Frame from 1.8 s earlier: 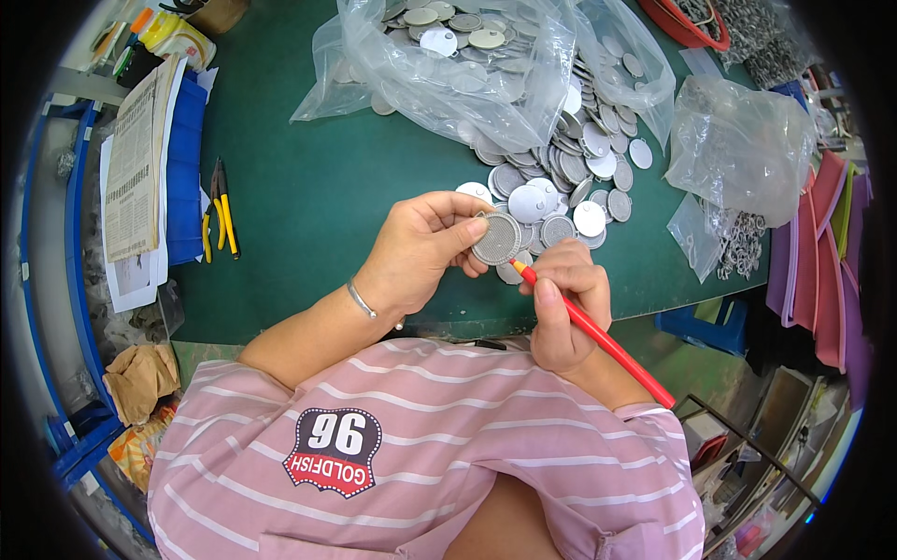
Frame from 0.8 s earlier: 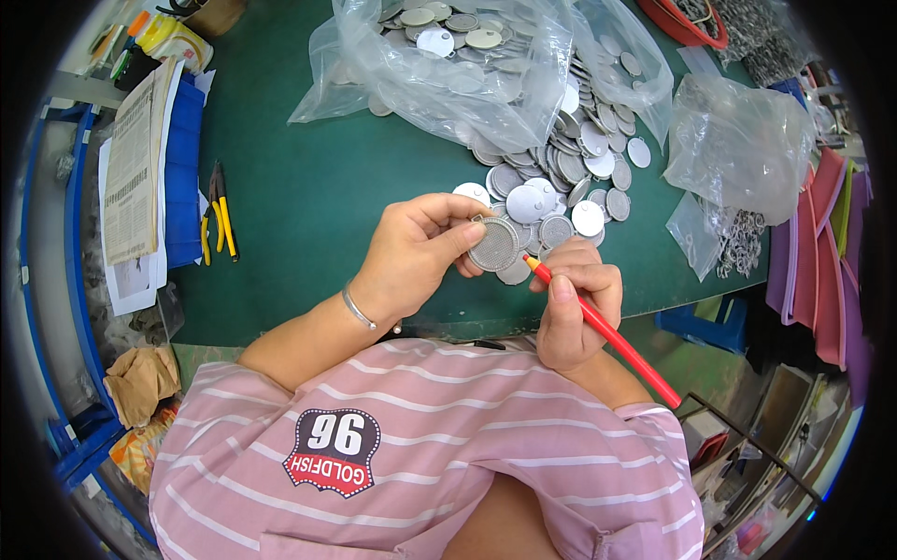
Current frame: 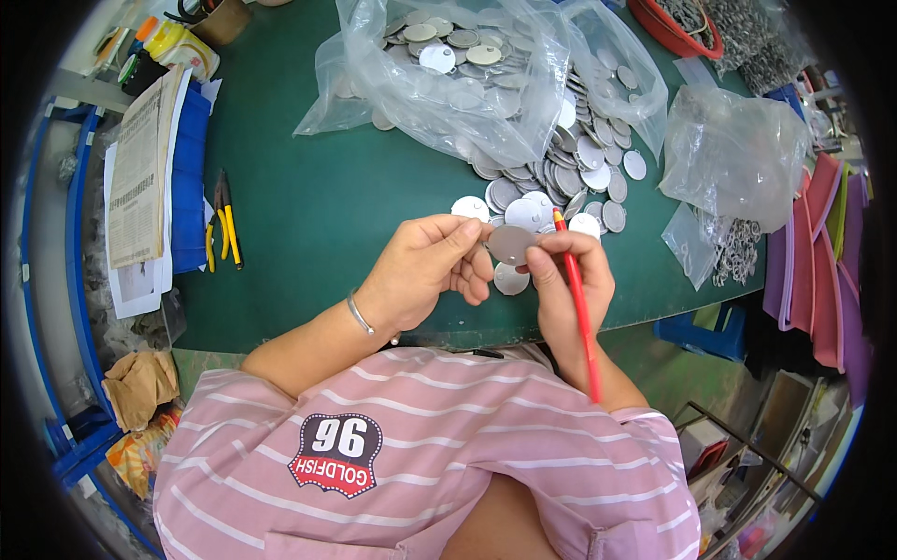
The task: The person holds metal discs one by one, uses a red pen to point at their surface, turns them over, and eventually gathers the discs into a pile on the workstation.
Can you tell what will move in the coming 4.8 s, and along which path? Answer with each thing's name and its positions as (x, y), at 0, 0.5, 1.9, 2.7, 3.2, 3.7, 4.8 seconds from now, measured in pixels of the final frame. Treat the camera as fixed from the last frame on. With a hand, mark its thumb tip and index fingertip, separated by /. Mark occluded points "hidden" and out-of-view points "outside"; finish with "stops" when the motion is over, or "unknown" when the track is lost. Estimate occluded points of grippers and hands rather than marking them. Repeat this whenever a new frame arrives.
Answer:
red pen: (579, 305) (607, 294) (612, 319) (597, 326) (601, 324) (592, 331) (603, 324)
silver metal disc: (510, 245) (504, 152) (499, 82) stops
silver metal disc: (469, 213) (469, 213) (492, 241) (492, 246) (493, 250) (492, 245) (492, 253)
left hand: (475, 225)/(495, 237) (468, 151)/(486, 151) (486, 230)/(485, 228) (485, 236)/(487, 234) (489, 240)/(488, 237) (483, 231)/(497, 236) (481, 235)/(492, 237)
right hand: (530, 254)/(543, 242) (568, 236)/(569, 229) (564, 274)/(570, 273) (535, 282)/(541, 285) (545, 274)/(554, 274) (534, 284)/(545, 278) (553, 279)/(561, 276)

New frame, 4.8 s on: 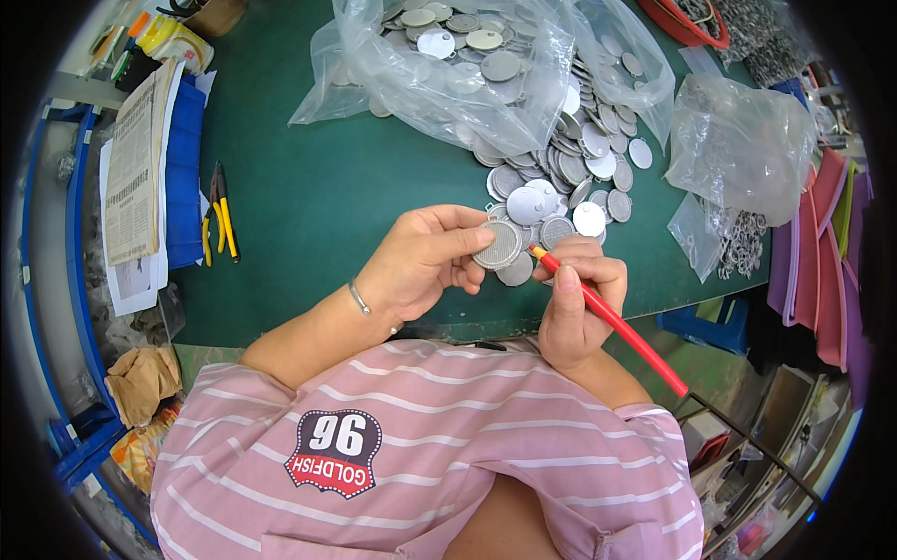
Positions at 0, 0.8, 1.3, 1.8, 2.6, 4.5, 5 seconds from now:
red pen: (610, 319) (563, 310) (599, 319) (601, 314) (604, 285) (612, 311) (547, 295)
silver metal disc: (495, 244) (497, 230) (494, 227) (501, 225) (517, 245) (455, 57) (455, 57)
silver metal disc: (526, 206) (526, 206) (526, 206) (526, 206) (526, 206) (499, 227) (505, 234)
left hand: (483, 225)/(495, 227) (485, 223)/(493, 205) (483, 223)/(491, 200) (488, 223)/(496, 196) (492, 230)/(499, 234) (490, 217)/(489, 213) (493, 220)/(501, 211)
right hand: (559, 272)/(566, 268) (552, 255)/(555, 224) (544, 272)/(547, 272) (538, 269)/(541, 267) (563, 234)/(565, 222) (579, 263)/(578, 247) (510, 265)/(544, 224)

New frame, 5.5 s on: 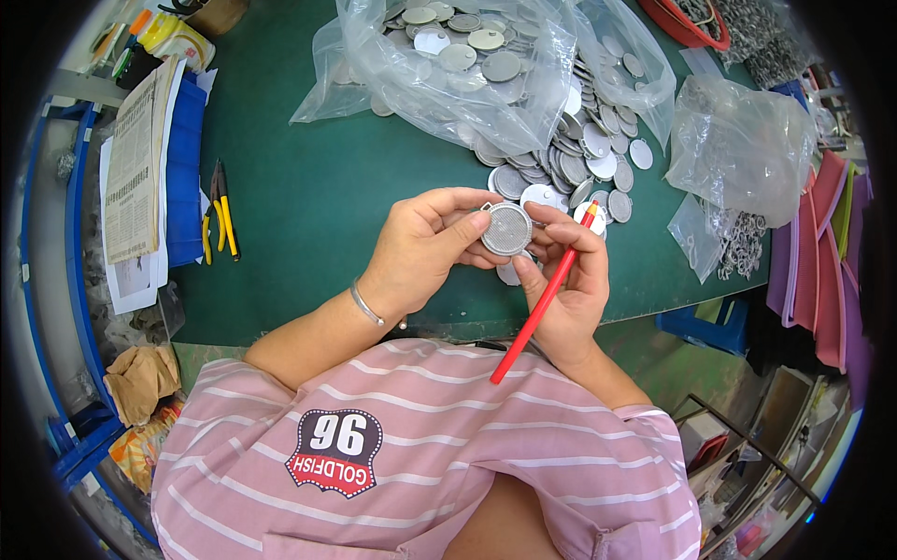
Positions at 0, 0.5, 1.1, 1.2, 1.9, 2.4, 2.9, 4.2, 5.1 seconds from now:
red pen: (547, 294) (546, 292) (597, 289) (599, 288) (668, 209) (653, 242) (607, 260) (591, 329) (593, 322)
silver metal disc: (506, 230) (504, 230) (508, 220) (508, 219) (615, 110) (630, 75) stops
silver metal disc: hidden hidden hidden hidden (511, 236) (508, 236) (506, 215) (492, 225) (491, 223)
left hand: (487, 211)/(499, 200) (486, 212)/(499, 201) (485, 208)/(499, 222) (484, 208)/(501, 222) (495, 223)/(499, 221) (499, 261)/(507, 213) (504, 211)/(504, 202) (490, 219)/(489, 215) (484, 216)/(488, 203)
right hand: (518, 262)/(550, 225) (516, 264)/(552, 227) (566, 229)/(565, 219) (569, 229)/(567, 217) (634, 136)/(641, 138) (623, 176)/(627, 172) (575, 204)/(583, 199) (543, 275)/(551, 279) (546, 267)/(554, 271)

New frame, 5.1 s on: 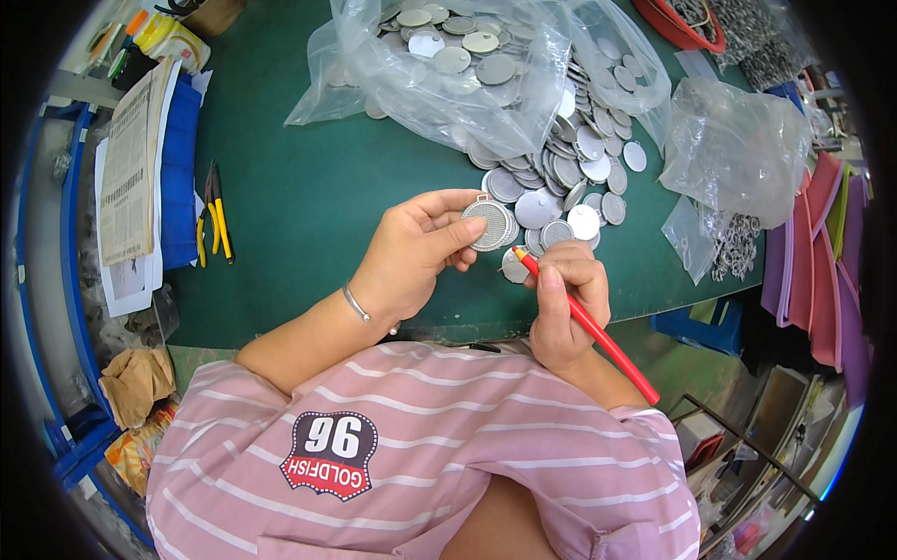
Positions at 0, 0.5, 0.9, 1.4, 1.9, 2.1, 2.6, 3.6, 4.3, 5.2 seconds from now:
red pen: (587, 325) (570, 334) (563, 334) (560, 331) (549, 330) (549, 331) (560, 331) (574, 335) (553, 304) (588, 304)
silver metal disc: (485, 225) (484, 230) (485, 235) (481, 236) (491, 246) (488, 248) (484, 247) (479, 253) (489, 230) (506, 232)
left hand: (479, 219)/(482, 206) (481, 226)/(481, 207) (483, 227)/(476, 214) (472, 230)/(493, 229) (477, 241)/(498, 246) (476, 246)/(499, 249) (472, 249)/(504, 248) (473, 230)/(494, 229) (457, 205)/(485, 197) (478, 213)/(481, 222)
right hand: (541, 270)/(548, 273) (520, 284)/(528, 285) (510, 284)/(521, 282) (508, 281)/(520, 278) (492, 282)/(505, 275) (492, 281)/(505, 273) (508, 278)/(524, 274) (530, 285)/(538, 283) (494, 269)/(533, 232) (561, 244)/(567, 231)

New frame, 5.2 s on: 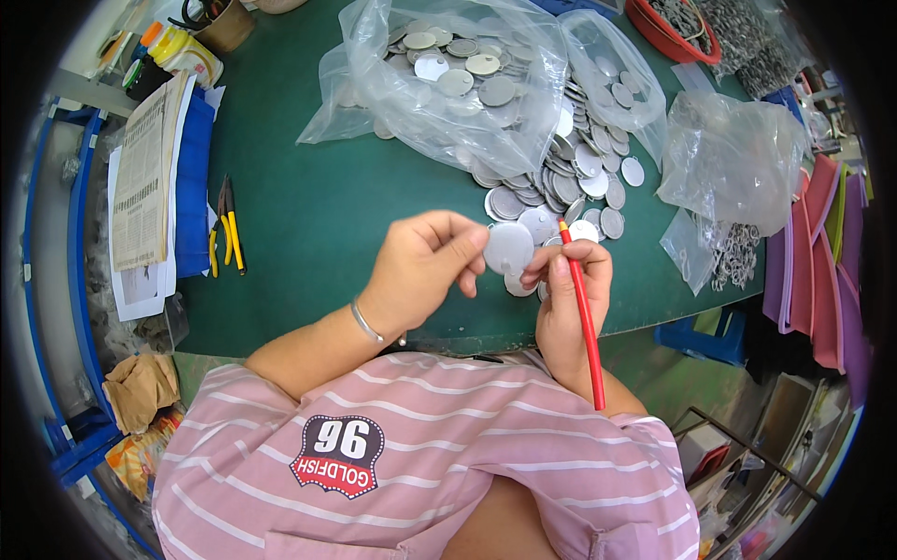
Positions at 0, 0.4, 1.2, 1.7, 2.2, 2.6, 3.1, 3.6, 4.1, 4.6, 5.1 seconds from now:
red pen: (586, 315) (597, 317) (574, 309) (594, 330) (581, 336) (571, 341) (569, 343) (565, 342) (567, 341) (571, 348) (584, 341)
silver metal disc: (507, 248) (460, 69) stops
silver metal disc: hidden (503, 242) (500, 255) (484, 247) (485, 245) (487, 245) (485, 247) stops
left hand: (481, 229)/(484, 237) (504, 255)/(505, 220) (493, 253)/(490, 242) (481, 231)/(483, 230) (479, 227)/(482, 235) (482, 227)/(477, 233) (479, 231)/(476, 232) (480, 232)/(480, 235) (485, 237)/(482, 236) (483, 241)/(481, 235) (484, 239)/(486, 230)
right hand: (560, 258)/(565, 245) (573, 260)/(579, 248) (526, 255)/(538, 245) (554, 286)/(557, 280) (527, 292)/(536, 293) (514, 296)/(526, 297) (515, 298)/(529, 297) (508, 295)/(521, 291) (511, 295)/(522, 291) (511, 300)/(524, 299) (539, 289)/(549, 290)

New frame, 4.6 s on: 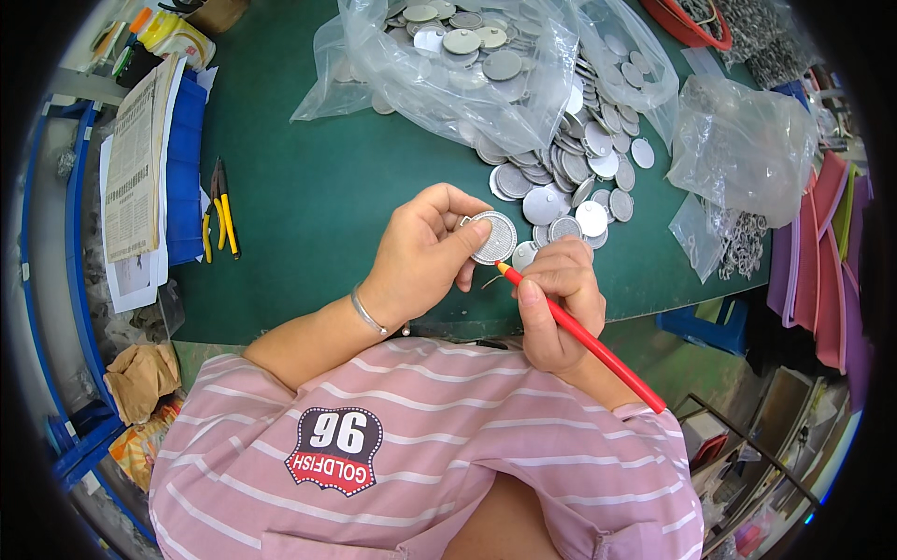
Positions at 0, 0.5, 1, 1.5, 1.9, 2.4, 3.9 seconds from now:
red pen: (580, 336) (595, 330) (596, 330) (596, 329) (602, 323) (609, 312) (602, 286)
silver metal disc: (491, 238) (491, 235) (493, 240) (494, 241) (495, 245) (506, 257) (517, 231)
left hand: (488, 221)/(486, 214) (489, 218)/(491, 209) (491, 226)/(497, 216) (488, 226)/(496, 213) (491, 231)/(497, 220) (498, 246)/(505, 237) (489, 222)/(502, 220)
right hand: (517, 284)/(532, 283) (547, 273)/(558, 274) unknown

